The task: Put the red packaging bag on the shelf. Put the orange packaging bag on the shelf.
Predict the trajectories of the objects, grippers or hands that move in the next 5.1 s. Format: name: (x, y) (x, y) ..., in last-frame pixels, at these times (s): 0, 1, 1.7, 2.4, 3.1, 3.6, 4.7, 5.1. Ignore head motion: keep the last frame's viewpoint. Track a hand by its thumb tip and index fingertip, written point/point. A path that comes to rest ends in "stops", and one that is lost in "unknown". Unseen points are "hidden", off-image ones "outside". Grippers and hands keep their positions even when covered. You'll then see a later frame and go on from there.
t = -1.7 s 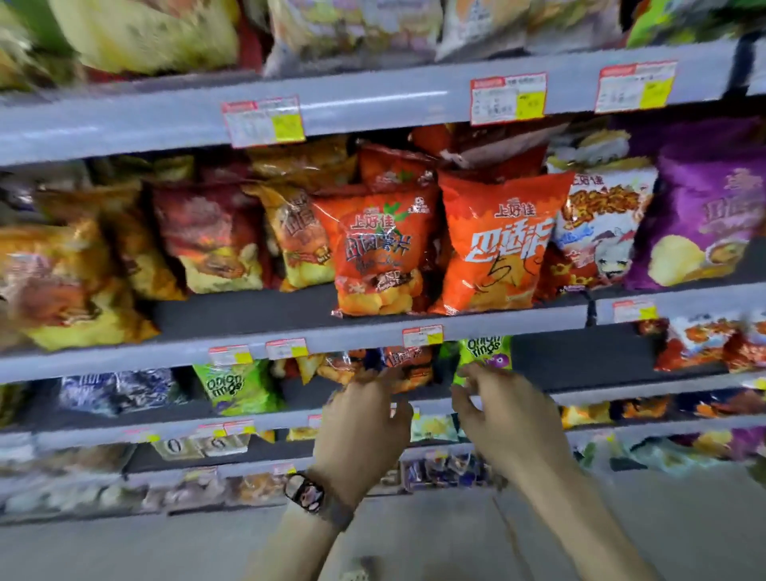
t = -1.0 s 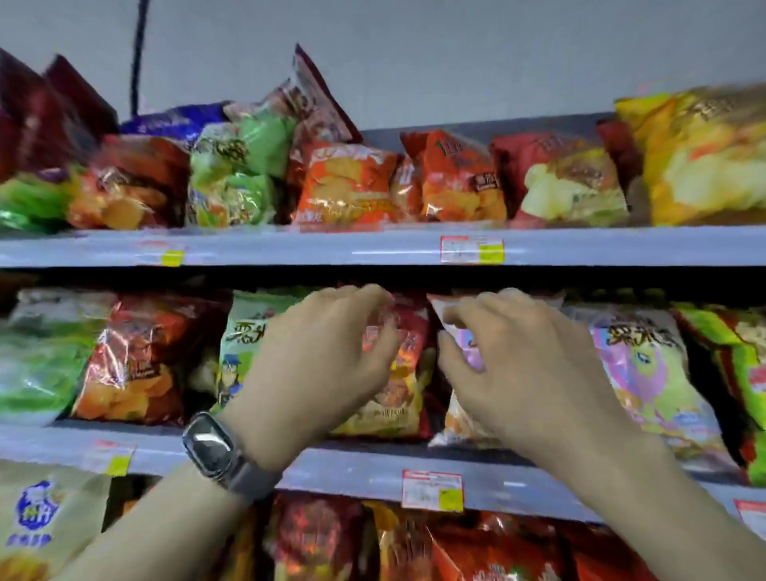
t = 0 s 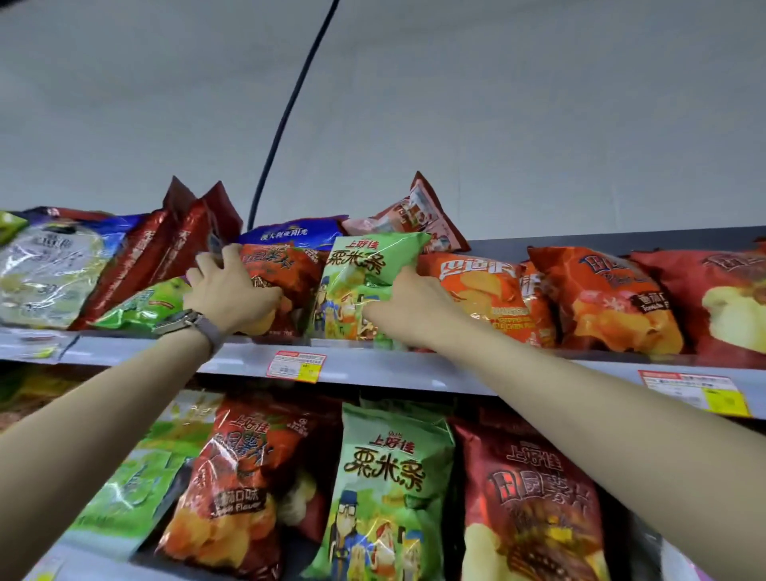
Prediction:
green corn stick snack bag: (363, 285) (378, 248) (298, 270) (265, 292) stops
red-orange tomato chip bag: (278, 285) (290, 286) (207, 149) (324, 208) (371, 278) (356, 293) (367, 293) (367, 293)
red-orange tomato chip bag: (608, 302) (608, 302) (608, 302) (608, 302) (608, 302) (608, 302) (608, 302) (590, 296)
left hand: (293, 291)/(237, 257) (307, 291)/(262, 269) (224, 156)/(152, 151) (333, 215)/(283, 190) (376, 284)/(336, 251) (284, 308)/(256, 263) (428, 318)/(403, 326) (477, 310)/(441, 289)
right hand: (371, 308)/(397, 305) (356, 281)/(433, 236) (289, 288)/(329, 286) (320, 318)/(334, 330) (369, 332)/(373, 313) (362, 321)/(376, 283) (464, 299)/(478, 281) (590, 290)/(632, 261)

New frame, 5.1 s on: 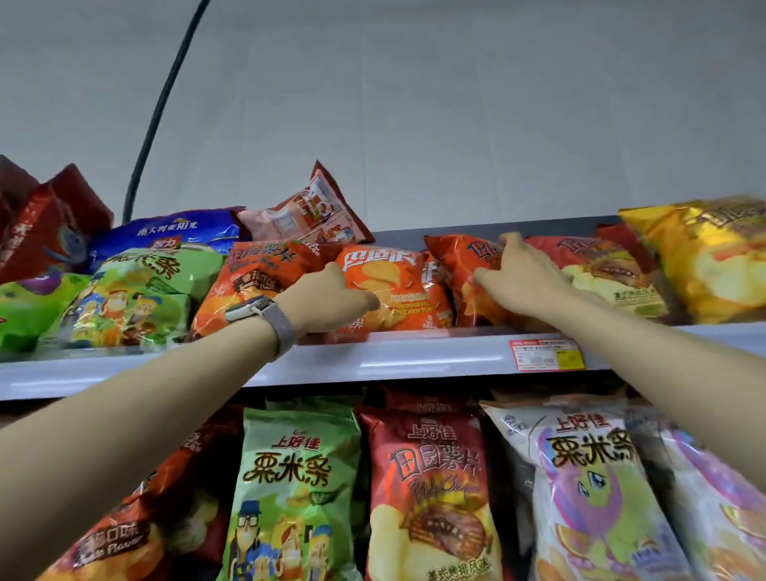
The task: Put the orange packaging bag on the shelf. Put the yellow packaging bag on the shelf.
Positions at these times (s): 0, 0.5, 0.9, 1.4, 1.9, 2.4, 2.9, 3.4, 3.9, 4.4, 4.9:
orange chicken flavor chip bag: (389, 291) (389, 290) (385, 291) (401, 282) (339, 160) (330, 186) (477, 250) (520, 251) (522, 257) (493, 274) (499, 273)
red-orange tomato chip bag: (476, 278) (494, 277) (492, 275) (509, 229) (524, 207) (401, 286) (420, 264) (420, 264) (425, 282) (397, 284) (405, 284)
left hand: (376, 298)/(343, 279) (395, 292)/(342, 290) (409, 281)/(377, 297) (431, 270)/(384, 276) (357, 147)/(303, 166) (348, 177)/(283, 173) (491, 228)/(422, 231) (532, 236)/(459, 241) (413, 316)/(392, 250) (405, 311)/(373, 252) (445, 289)/(427, 279)
right hand: (474, 272)/(507, 245) (462, 266)/(491, 270) (478, 258)/(488, 269) (495, 211)/(538, 202) (493, 193)/(557, 171) (380, 281)/(439, 251) (553, 258)/(561, 265) (513, 283)/(521, 263) (507, 272)/(554, 237) (483, 287)/(510, 277) (503, 281)/(527, 265)

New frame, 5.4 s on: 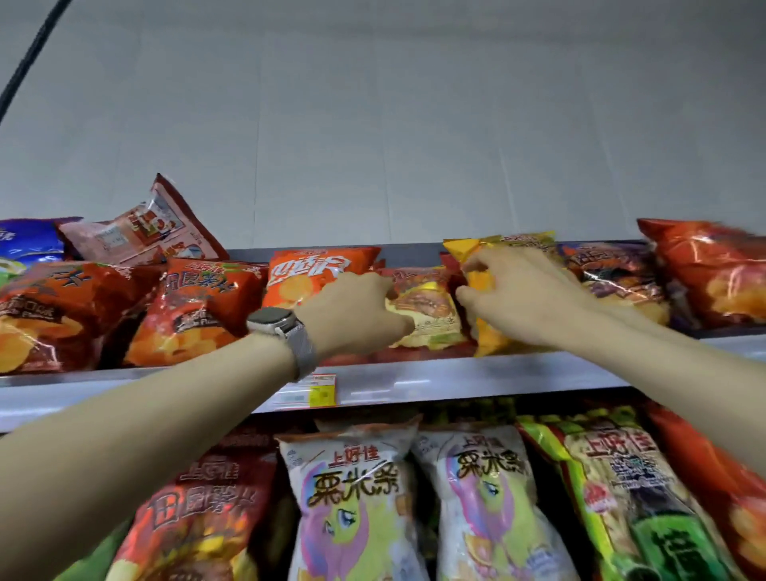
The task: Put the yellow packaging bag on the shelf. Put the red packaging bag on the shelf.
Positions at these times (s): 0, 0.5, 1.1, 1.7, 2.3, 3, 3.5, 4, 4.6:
red steak flavor chip bag: (419, 309) (417, 308) (421, 306) (414, 216) (311, 214) (489, 235) (511, 292) (520, 289) (514, 286)
yellow potato chip bag: (509, 287) (511, 295) (602, 188) (577, 228) (428, 301) (419, 291) stops
left hand: (413, 322)/(396, 300) (451, 301)/(390, 274) (452, 300)/(392, 263) (440, 207)/(362, 172) (354, 214)/(268, 134) (539, 225)/(459, 179) (558, 300)/(512, 249) (532, 313)/(516, 261) (655, 333)/(618, 298)
right hand: (458, 290)/(468, 278) (489, 285)/(559, 236) (572, 190)/(674, 117) (544, 225)/(636, 168) (402, 298)/(479, 249) (561, 245)/(554, 256) (574, 315)/(572, 317) (591, 321)/(580, 318) (683, 301)/(675, 288)

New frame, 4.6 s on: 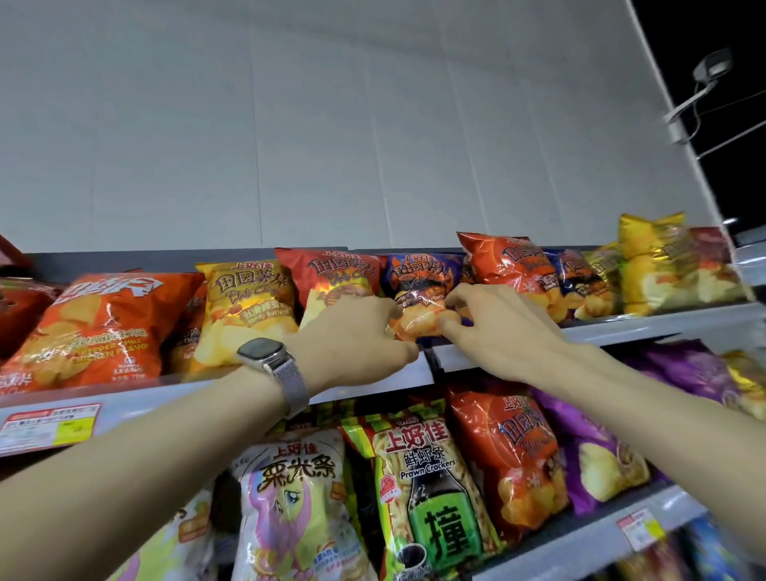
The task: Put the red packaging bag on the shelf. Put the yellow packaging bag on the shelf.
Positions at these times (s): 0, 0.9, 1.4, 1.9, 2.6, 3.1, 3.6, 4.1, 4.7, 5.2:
red-orange tomato chip bag: (515, 273) (536, 285) (523, 286) (529, 270) (458, 198) (497, 220) (590, 216) (583, 251) (590, 279) (585, 282)
dark blue barbecue chip bag: (583, 283) (582, 283) (574, 281) (554, 288) (533, 262) (520, 279) (497, 273) stops
left hand: (415, 342)/(403, 310) (550, 279)/(492, 263) (563, 279)/(488, 278) (546, 263)/(508, 267) (481, 195)/(427, 202) (516, 221)/(440, 210) (611, 226)/(531, 206) (603, 252)/(544, 249) (573, 290)/(547, 292) (561, 302)/(561, 308)
right hand: (443, 312)/(448, 299) (582, 284)/(587, 290) (559, 290)/(592, 277) (553, 299)/(568, 297) (523, 266)/(572, 249) (498, 298)/(523, 285) (650, 246)/(630, 247) (617, 282)/(609, 273) (599, 308)/(582, 302) (583, 308)/(577, 301)

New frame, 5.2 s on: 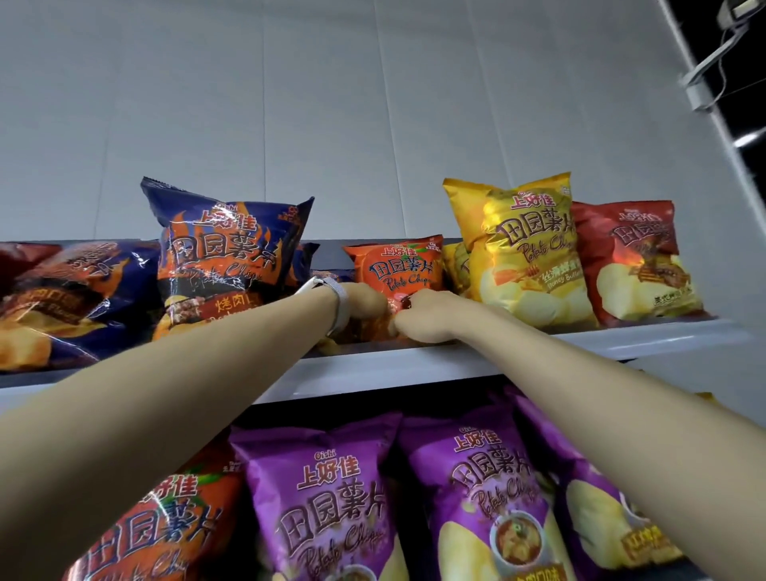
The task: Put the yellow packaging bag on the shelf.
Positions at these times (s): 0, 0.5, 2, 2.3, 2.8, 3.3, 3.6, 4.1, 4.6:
red-orange tomato chip bag: (399, 284) (411, 286) (530, 289) stops
yellow potato chip bag: (523, 254) (523, 254) (533, 257) (489, 207) (503, 174) (694, 158) (676, 213) (639, 258) (649, 253)
red steak flavor chip bag: (637, 261) (637, 261) (700, 255) (698, 240) (595, 262) outside stops
left hand: (386, 314)/(384, 324) (380, 314)/(373, 328) (596, 254)/(506, 250) (550, 203)/(460, 203) (564, 168)/(471, 170) (763, 174)/(622, 146) (724, 214)/(631, 197) (702, 263)/(577, 248) (648, 302)/(589, 254)
right hand: (387, 326)/(409, 313) (402, 316)/(414, 319) (675, 302)/(648, 273) (659, 298)/(644, 248) (564, 303)/(550, 270) outside/(725, 215) (708, 260)/(700, 248) (690, 294)/(675, 291) (703, 294)/(691, 293)

